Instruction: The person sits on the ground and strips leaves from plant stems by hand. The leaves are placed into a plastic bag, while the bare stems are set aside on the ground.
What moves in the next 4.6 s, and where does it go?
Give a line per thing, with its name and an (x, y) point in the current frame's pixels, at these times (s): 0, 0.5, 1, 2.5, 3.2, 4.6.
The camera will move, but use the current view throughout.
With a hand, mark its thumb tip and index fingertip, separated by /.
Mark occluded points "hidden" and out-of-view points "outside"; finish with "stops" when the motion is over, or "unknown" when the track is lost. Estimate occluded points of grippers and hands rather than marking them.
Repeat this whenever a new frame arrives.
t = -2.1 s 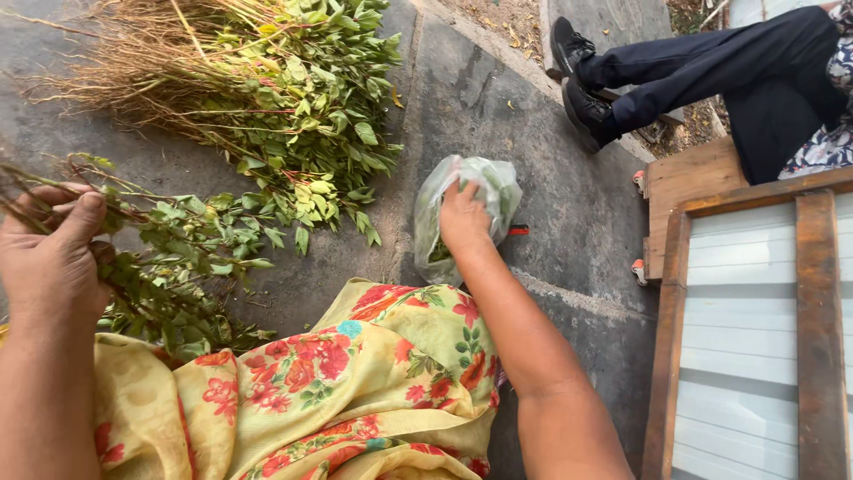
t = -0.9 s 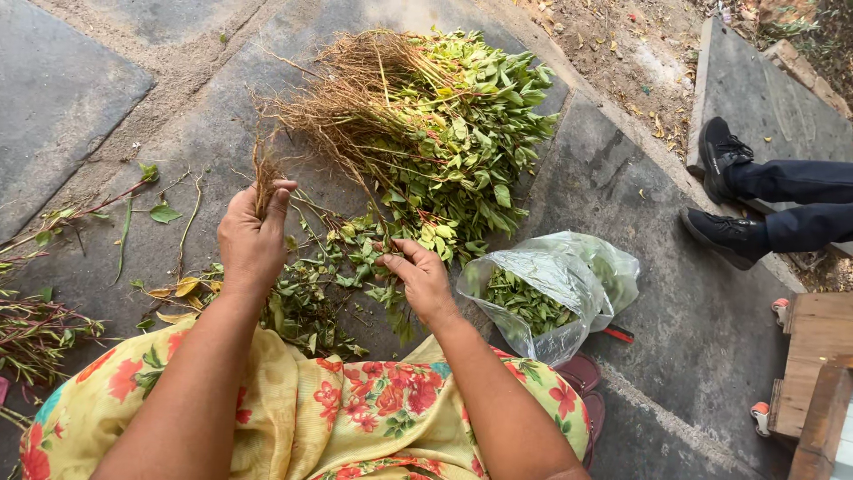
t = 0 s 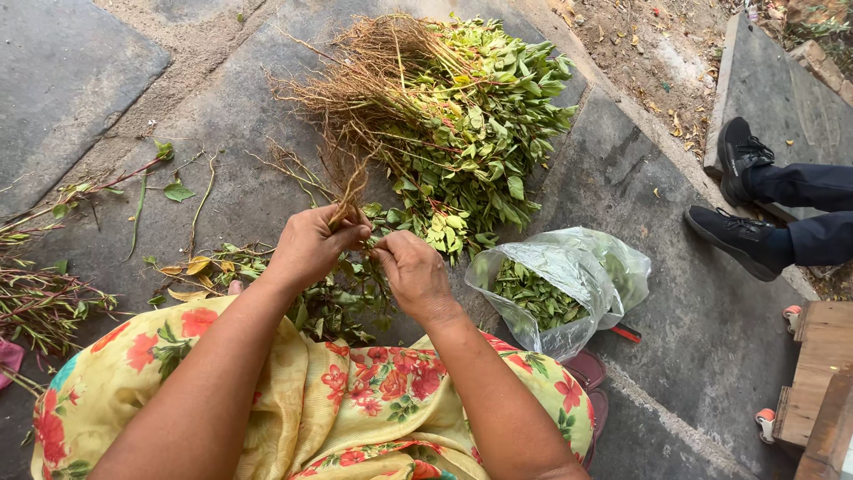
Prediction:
small bunch of leafy stems with roots: (336, 243) (322, 236) (327, 236) (326, 238) (315, 219) (317, 210)
handful of plucked green leaves: hidden hidden hidden hidden (434, 273) (391, 279)
left hand: (357, 227)/(357, 223) (352, 212)/(350, 213) (353, 217)/(352, 220) (358, 224)/(364, 219) (341, 204)/(340, 204) (338, 192)/(336, 192)
right hand: (376, 254)/(379, 251) (374, 260)/(376, 237) (366, 265)/(366, 254) (357, 269)/(366, 267) (423, 243)/(412, 253) (379, 250)/(395, 209)

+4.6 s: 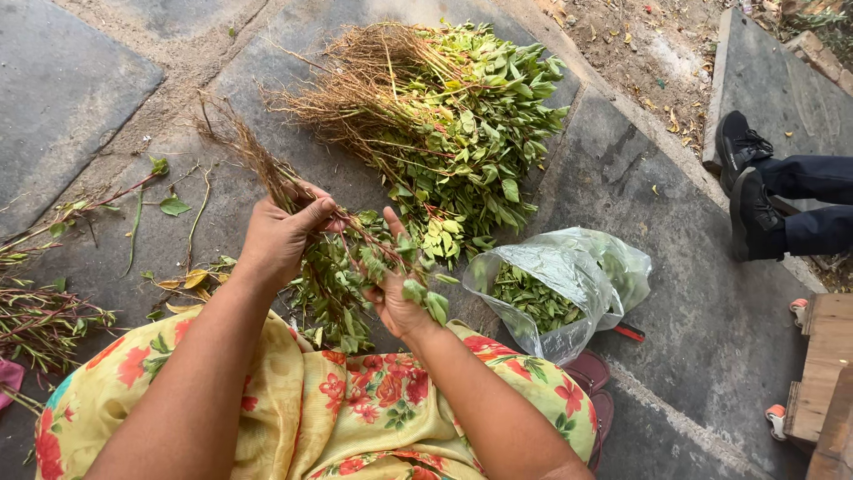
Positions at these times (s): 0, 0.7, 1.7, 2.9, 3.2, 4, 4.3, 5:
small bunch of leafy stems with roots: (309, 220) (325, 236) (306, 235) (311, 225) (251, 195) (270, 202) stops
handful of plucked green leaves: (386, 287) (407, 284) hidden hidden (335, 384) (376, 293) (379, 301) (377, 264)
left hand: (330, 202)/(328, 201) (349, 223)/(348, 223) (327, 215)/(329, 212) (336, 211)/(336, 206) (263, 156)/(261, 159) (278, 167)/(275, 163) (292, 174)/(289, 170) (286, 170)/(285, 170)
right hand: (373, 258)/(388, 217) (366, 266)/(370, 248) (349, 291)/(356, 297) (361, 260)/(352, 263) (331, 328)/(327, 349) (427, 279)/(340, 275) (366, 270)/(366, 293) (361, 269)/(368, 242)

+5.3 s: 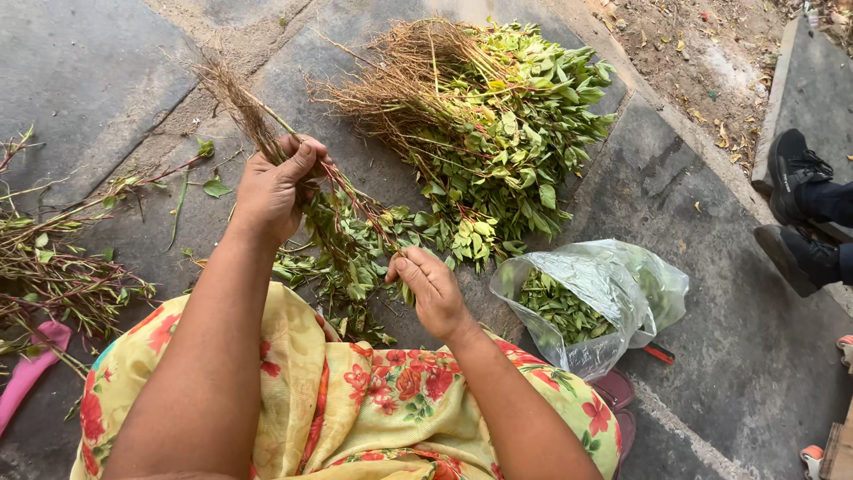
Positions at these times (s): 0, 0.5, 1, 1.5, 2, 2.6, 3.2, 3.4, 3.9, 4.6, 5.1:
small bunch of leafy stems with roots: (309, 184) (320, 249) (342, 304) (311, 267) (286, 285) (333, 274) (289, 275) (297, 277) (314, 273) (273, 267) (265, 261)
handful of plucked green leaves: (405, 287) hidden hidden hidden hidden hidden hidden (424, 339) (401, 352) (370, 369) (337, 407)
single bare stem: hidden hidden (383, 309) (599, 156) hidden hidden hidden hidden hidden hidden hidden
left hand: (308, 145)/(314, 149) (318, 204)/(322, 201) (360, 280)/(366, 272) (318, 221)/(330, 225) (322, 242)/(336, 243) (361, 281)/(360, 274) (333, 248)/(332, 246) (332, 247)/(330, 246) (350, 277)/(352, 274) (317, 234)/(319, 233) (312, 232)/(316, 230)
right hand: (403, 258)/(389, 267) (405, 336)/(382, 341) (393, 339)/(399, 323) (568, 227)/(563, 236) (333, 276)/(353, 273) (367, 296)/(373, 288) (346, 314)/(359, 323) (416, 304)/(407, 314) (353, 301)/(364, 288) (360, 334)/(357, 333) (331, 360)/(326, 367)

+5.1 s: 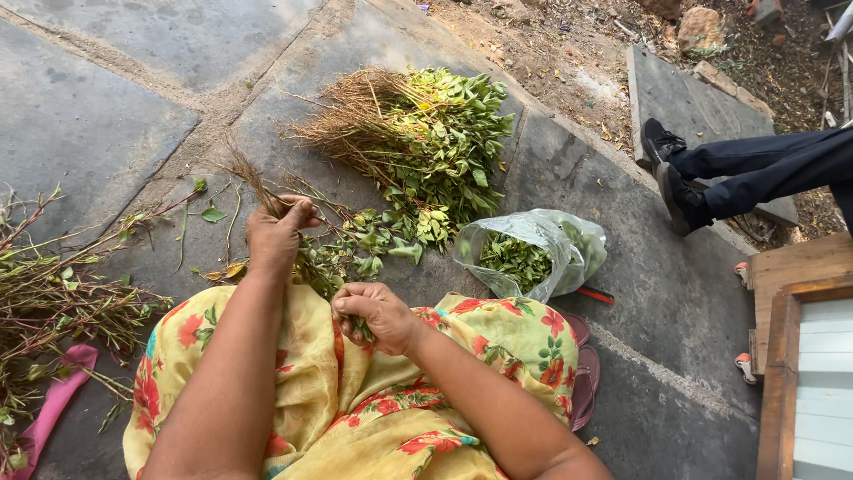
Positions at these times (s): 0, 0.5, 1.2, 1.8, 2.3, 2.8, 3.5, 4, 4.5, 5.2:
small bunch of leafy stems with roots: (287, 224) (319, 231) (309, 231) (299, 221) (308, 230) (308, 235) (349, 230) (325, 237) (326, 241) (325, 247)
handful of plucked green leaves: (357, 325) (381, 295) (410, 258) (348, 296) hidden hidden hidden hidden hidden hidden
left hand: (318, 197)/(320, 197) (347, 223)/(351, 213) (337, 214)/(338, 214) (328, 200)/(328, 202) (310, 194)/(311, 199) (285, 182)/(272, 177) (345, 221)/(330, 193) (352, 226)/(352, 225) (351, 228)/(351, 222) (344, 234)/(346, 228)
right hand: (346, 291)/(343, 297) (356, 267)/(354, 261) (395, 245)/(383, 240) (342, 268)/(344, 284) (348, 267)/(348, 248) (358, 273)/(362, 274) (373, 268)/(373, 262) (385, 244)/(386, 242) (382, 239)/(378, 236) (356, 241)/(360, 249)

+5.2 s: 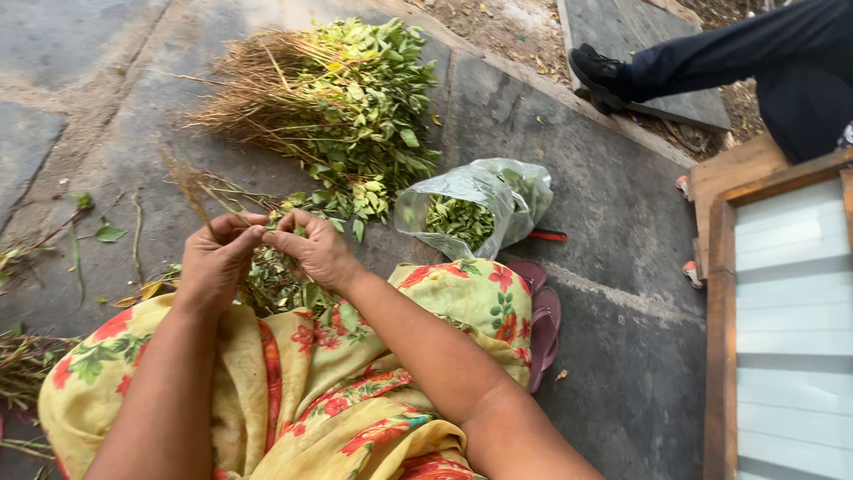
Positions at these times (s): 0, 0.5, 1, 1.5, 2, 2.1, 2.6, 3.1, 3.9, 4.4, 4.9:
small bunch of leafy stems with roots: (237, 247) (186, 230) (201, 220) (191, 226) (188, 235) (198, 231) (234, 208) (226, 221) (188, 213) (210, 213) (242, 216)
left hand: (258, 228)/(260, 220) (203, 189)/(200, 193) (222, 177)/(219, 185) (164, 170)/(180, 177) (124, 170)/(142, 180) (140, 166)/(159, 179) (240, 194)/(232, 189) (251, 200)/(248, 194) (208, 181)/(208, 180) (226, 190)/(224, 193) (253, 200)/(253, 193)
right hand: (271, 233)/(279, 241) (353, 245)/(367, 246) (389, 215)/(398, 215) (253, 242)/(263, 256) (250, 261)/(244, 263) (262, 247)/(263, 232) (306, 228)/(312, 209) (263, 228)/(265, 216) (259, 284)/(274, 286) (276, 227)/(276, 221) (261, 227)/(270, 221)

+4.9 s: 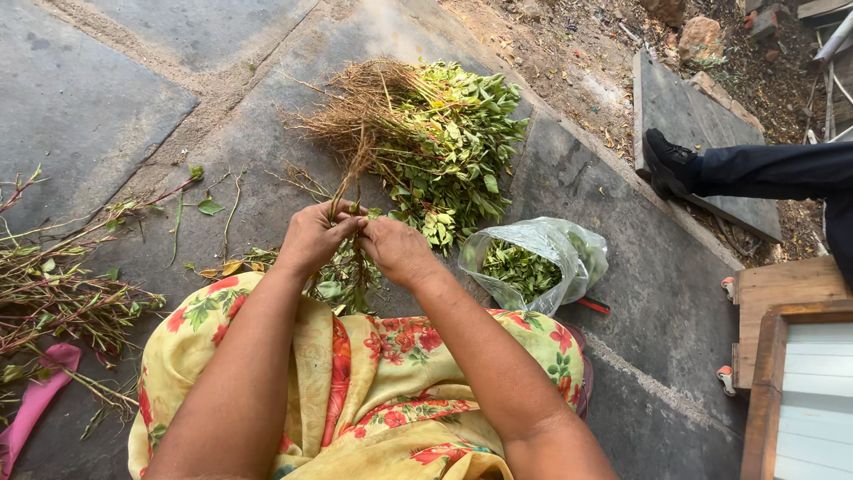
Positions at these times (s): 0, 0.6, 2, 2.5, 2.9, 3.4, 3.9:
small bunch of leafy stems with roots: (344, 227) (320, 219) (296, 210) (322, 220) (327, 213) (287, 207) (302, 203)
left hand: (359, 215)/(360, 209) (338, 194)/(340, 198) (326, 187)/(324, 190) (354, 203)/(347, 201) (353, 196)/(352, 194) (304, 166)/(300, 174) (308, 168)/(307, 178)
right hand: (358, 240)/(365, 236) (372, 257)/(373, 261) (309, 318)/(322, 321) (357, 246)/(359, 234) (350, 245)/(362, 245) (340, 297)/(348, 305) (343, 257)/(335, 243)

